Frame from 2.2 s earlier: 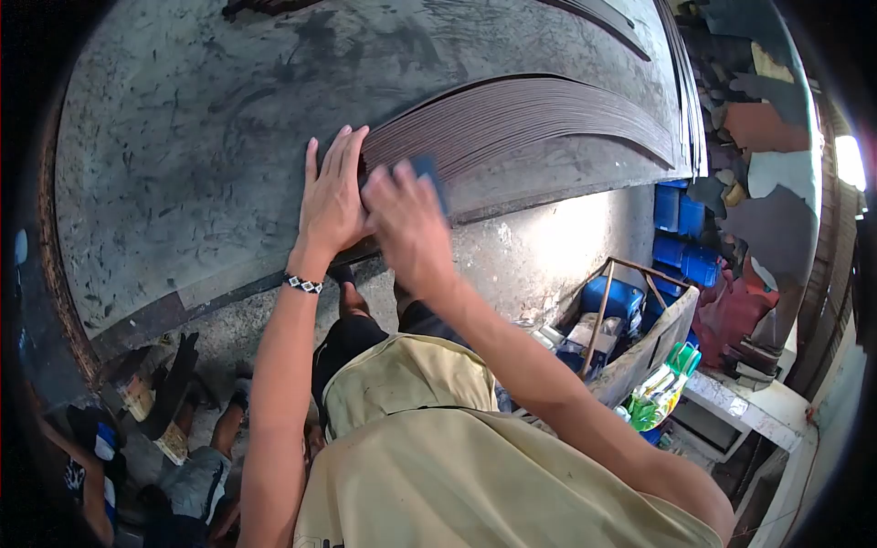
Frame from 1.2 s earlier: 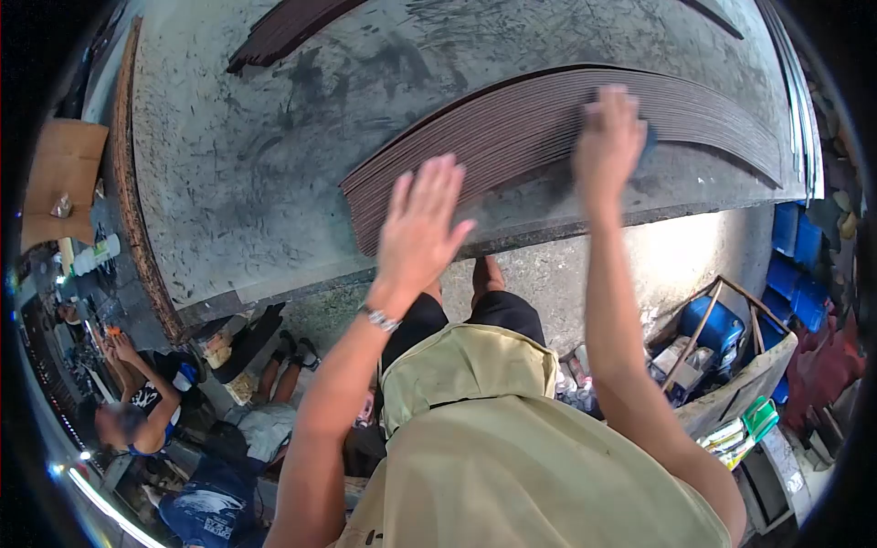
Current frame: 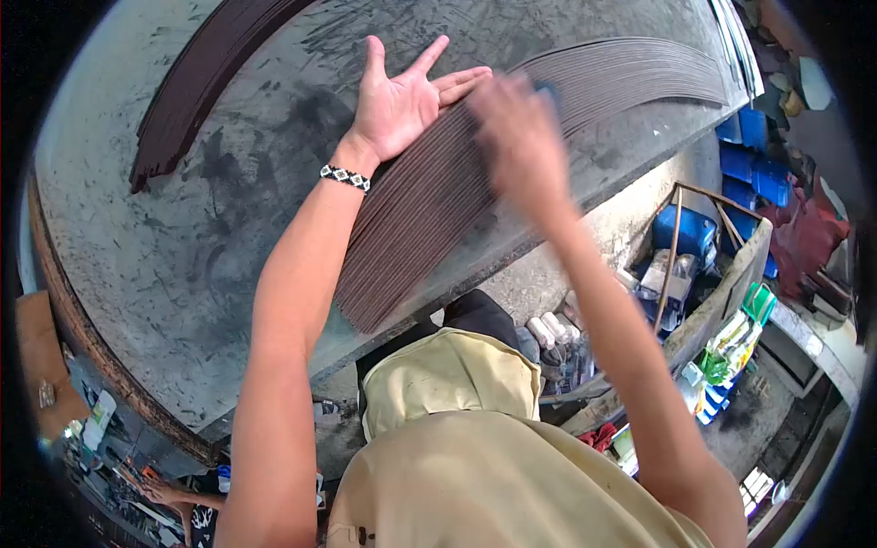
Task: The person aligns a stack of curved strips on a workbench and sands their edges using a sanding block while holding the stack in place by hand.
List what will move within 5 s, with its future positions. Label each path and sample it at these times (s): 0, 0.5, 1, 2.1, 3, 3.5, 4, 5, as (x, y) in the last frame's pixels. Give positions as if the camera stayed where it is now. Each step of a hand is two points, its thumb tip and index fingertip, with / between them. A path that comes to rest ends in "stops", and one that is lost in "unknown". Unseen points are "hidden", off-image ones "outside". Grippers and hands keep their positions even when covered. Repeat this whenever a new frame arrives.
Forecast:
blue and brown sanding block: (525, 112) (566, 100) (461, 180) (540, 103) (601, 104) (603, 103) (608, 115) (579, 130)
wide stack of curved brown strips: (491, 134) (499, 131) (506, 122) (467, 154) (467, 154) (546, 97) (515, 109) (562, 92)
left hand: (366, 34)/(447, 39) (368, 37)/(446, 43) (370, 30)/(461, 46) (222, 202)/(327, 146) (435, 266)/(379, 177) (532, 170)/(497, 96) (436, 286)/(371, 249) (537, 158)/(533, 77)
right hand: (492, 133)/(475, 97) (528, 87)/(534, 59) (405, 226)/(390, 180) (507, 100)/(502, 76) (577, 88)/(581, 64) (554, 92)/(571, 63) (559, 121)/(569, 80) (534, 154)/(534, 115)

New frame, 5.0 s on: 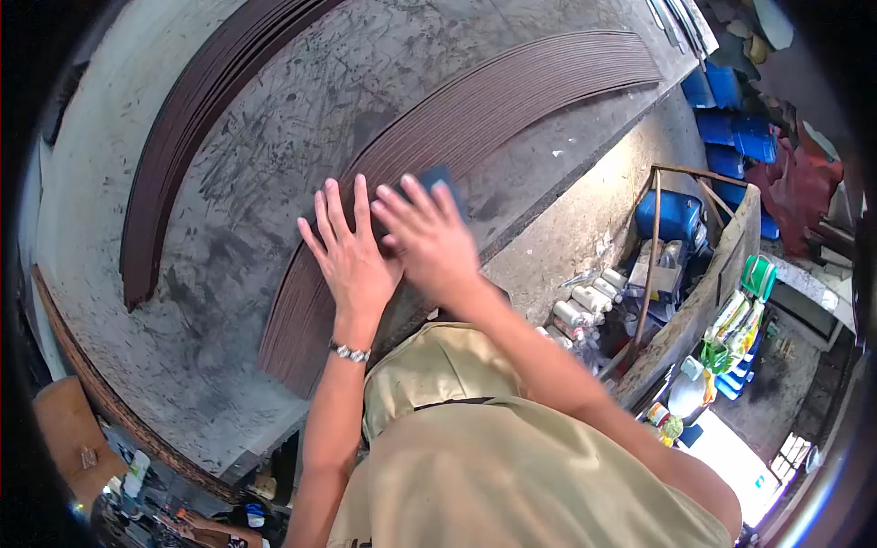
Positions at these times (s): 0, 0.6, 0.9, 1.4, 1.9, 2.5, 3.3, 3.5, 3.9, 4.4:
blue and brown sanding block: (432, 200) (576, 78) (432, 173) (472, 100) (564, 65) (454, 113) (556, 74) (635, 54) (425, 181) (377, 252)
wide stack of curved brown strips: (425, 153) (456, 125) (447, 126) (433, 143) (441, 141) (447, 143) (455, 130) (455, 130) (436, 140) (418, 158)
left hand: (400, 239)/(359, 176) (372, 21)/(443, 42) (376, 22)/(444, 46) (369, 25)/(446, 47) (358, 28)/(439, 43) (366, 25)/(443, 44) (433, 239)/(380, 211) (556, 125)/(528, 81) (388, 288)/(335, 264) (369, 286)/(293, 262)
right hand: (390, 241)/(376, 208) (543, 69)/(548, 47) (400, 207)/(387, 160) (433, 137)/(425, 99) (504, 81)/(505, 54) (433, 134)/(429, 96) (532, 96)/(519, 71) (623, 47)/(627, 33) (411, 238)/(383, 205) (373, 288)/(343, 262)

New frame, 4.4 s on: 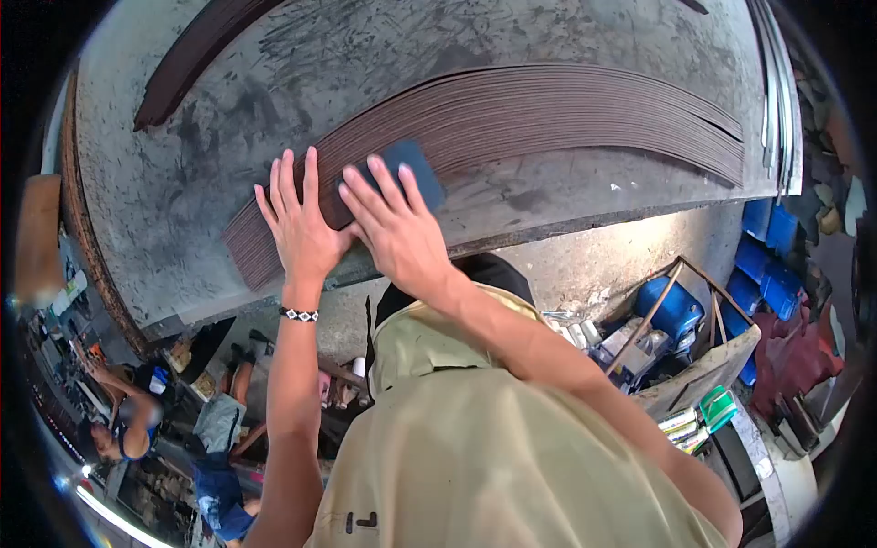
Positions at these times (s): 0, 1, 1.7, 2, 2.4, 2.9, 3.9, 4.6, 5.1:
blue and brown sanding block: (397, 181) (497, 157) (468, 189) (599, 169) (575, 163) (381, 217) (491, 146) (665, 125) (697, 129)
wide stack of curved brown strips: (486, 116) (436, 131) (455, 119) (460, 118) (446, 121) (419, 132) (475, 115) (581, 106) (575, 108)
left hand: (371, 210)/(311, 147) (362, 214)/(303, 157) (413, 178)/(405, 128) (424, 182)/(408, 130) (421, 183)/(404, 131) (326, 241)/(266, 200) (327, 235)/(271, 200) outside/(602, 21) outside/(654, 50)
right hand: (375, 214)/(360, 172) (476, 182)/(453, 148) (432, 204)/(425, 167) (555, 161)/(560, 122) (552, 160)/(556, 128) (352, 249)/(326, 216) (436, 166)/(437, 128) (638, 137)/(641, 98) (669, 119)/(678, 98)

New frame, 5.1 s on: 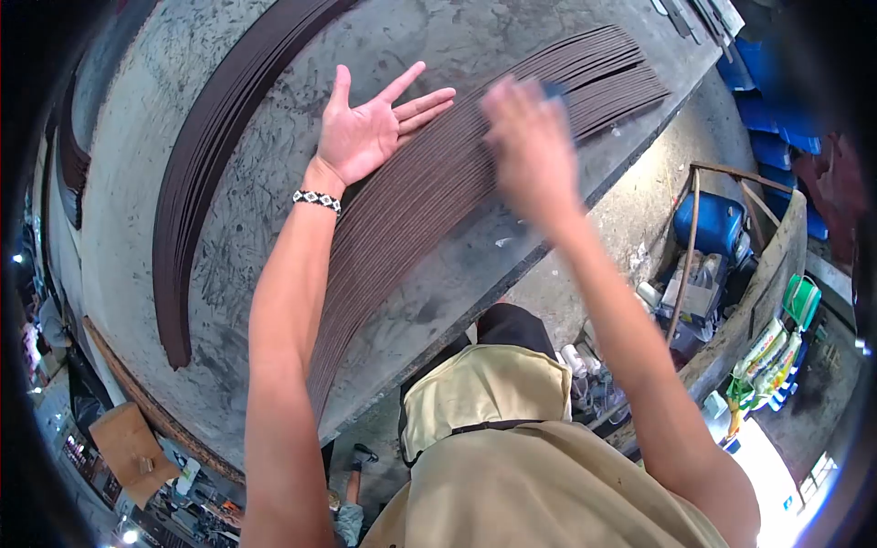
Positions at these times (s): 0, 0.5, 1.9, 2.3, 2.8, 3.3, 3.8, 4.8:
blue and brown sanding block: (537, 110) (562, 87) (471, 212) (466, 217) (552, 155) (617, 113) (681, 114) (559, 129)
wide stack of curved brown strips: (418, 195) (412, 200) (440, 175) (427, 180) (424, 194) (479, 152) (563, 107) (521, 132)
left hand: (341, 62)/(428, 71) (331, 72)/(420, 74) (434, 240)/(396, 162) (433, 231)/(396, 166) (439, 235)/(397, 166) (448, 163)/(415, 100) outside/(612, 33) outside/(599, 21)
right hand: (496, 134)/(488, 100) (507, 94)/(516, 59) (449, 227)/(437, 185) (419, 265)/(408, 224) (515, 178)/(515, 139) (580, 117)/(591, 91) (674, 117)/(684, 104) (515, 170)/(508, 126)

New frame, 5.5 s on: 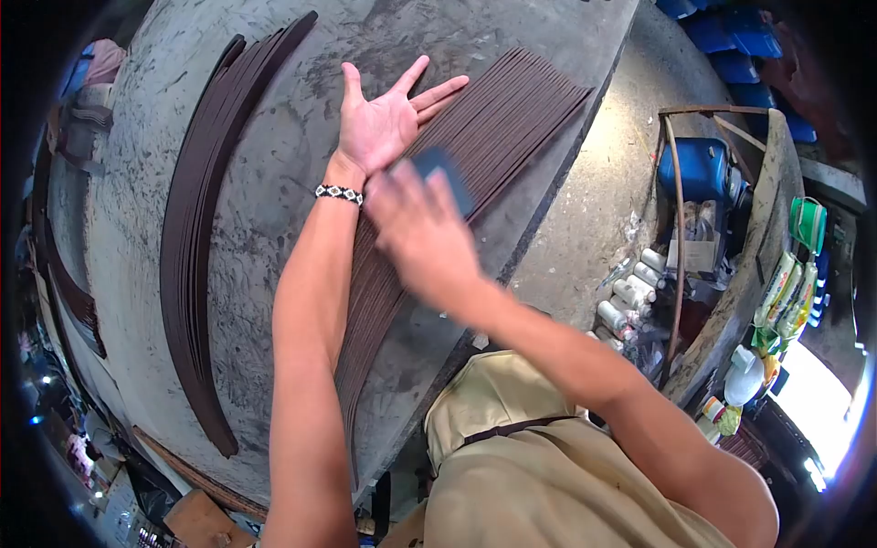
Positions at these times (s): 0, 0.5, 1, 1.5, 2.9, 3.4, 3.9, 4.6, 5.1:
blue and brown sanding block: (432, 189) (546, 87) (496, 135) (411, 225) (584, 116) (456, 221) (428, 225) (410, 222) (546, 101)
wide stack of curved brown strips: (400, 226) (397, 230) (386, 238) (390, 243) (388, 246) (371, 261) (335, 346) (335, 350) (382, 261)
left hand: (340, 58)/(427, 60) (303, 108)/(394, 93) (300, 108)/(382, 89) (302, 110)/(387, 96) (444, 277)/(367, 200) (425, 257)/(364, 204) (428, 318)/(361, 270) (373, 385)/(314, 381) (429, 265)/(349, 249)
right hand: (382, 241)/(373, 198) (498, 77)/(499, 47) (434, 145)/(437, 102) (375, 293)/(352, 256) (528, 105)/(535, 72) (431, 241)/(420, 202) (416, 256)/(387, 226) (393, 251)/(367, 218) (508, 135)/(491, 101)

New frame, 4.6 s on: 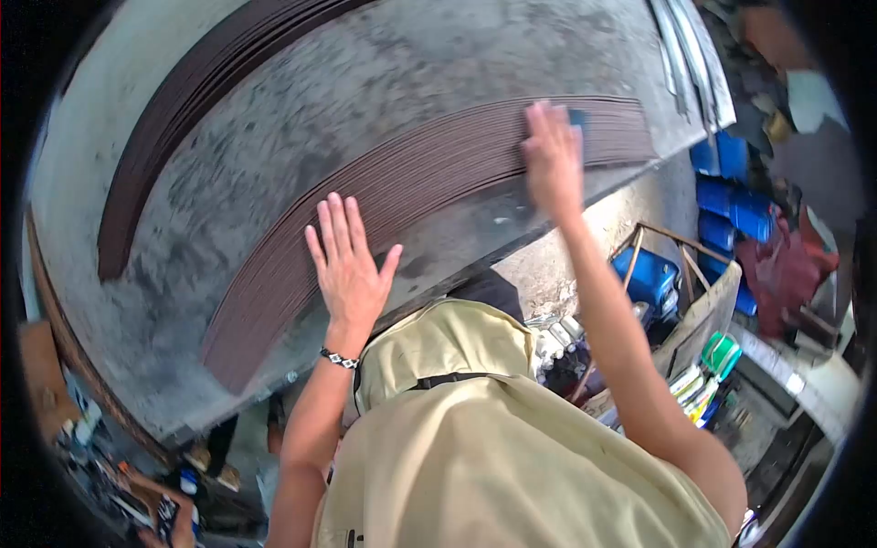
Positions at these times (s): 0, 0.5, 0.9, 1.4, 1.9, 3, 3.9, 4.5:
blue and brown sanding block: (560, 132) (644, 141) (608, 151) hidden hidden (664, 164) (703, 150) (682, 145)
wide stack of curved brown strips: (400, 181) (513, 140) (514, 134) (416, 172) (407, 183) (542, 138) (558, 135) (615, 138)
left hand: (399, 245)/(346, 198) (527, 172)/(508, 110) (518, 173)/(512, 112) (630, 165)/(640, 116) (596, 168)/(608, 112) (606, 160)/(613, 97) (606, 160)/(617, 97) (635, 161)/(647, 102)
right hand: (525, 140)/(528, 107) (617, 141)/(620, 117) (582, 174)/(583, 146) (666, 132)/(665, 123) (651, 144)/(638, 135) (638, 159)/(653, 139) (724, 155)/(710, 148) (687, 142)/(681, 138)

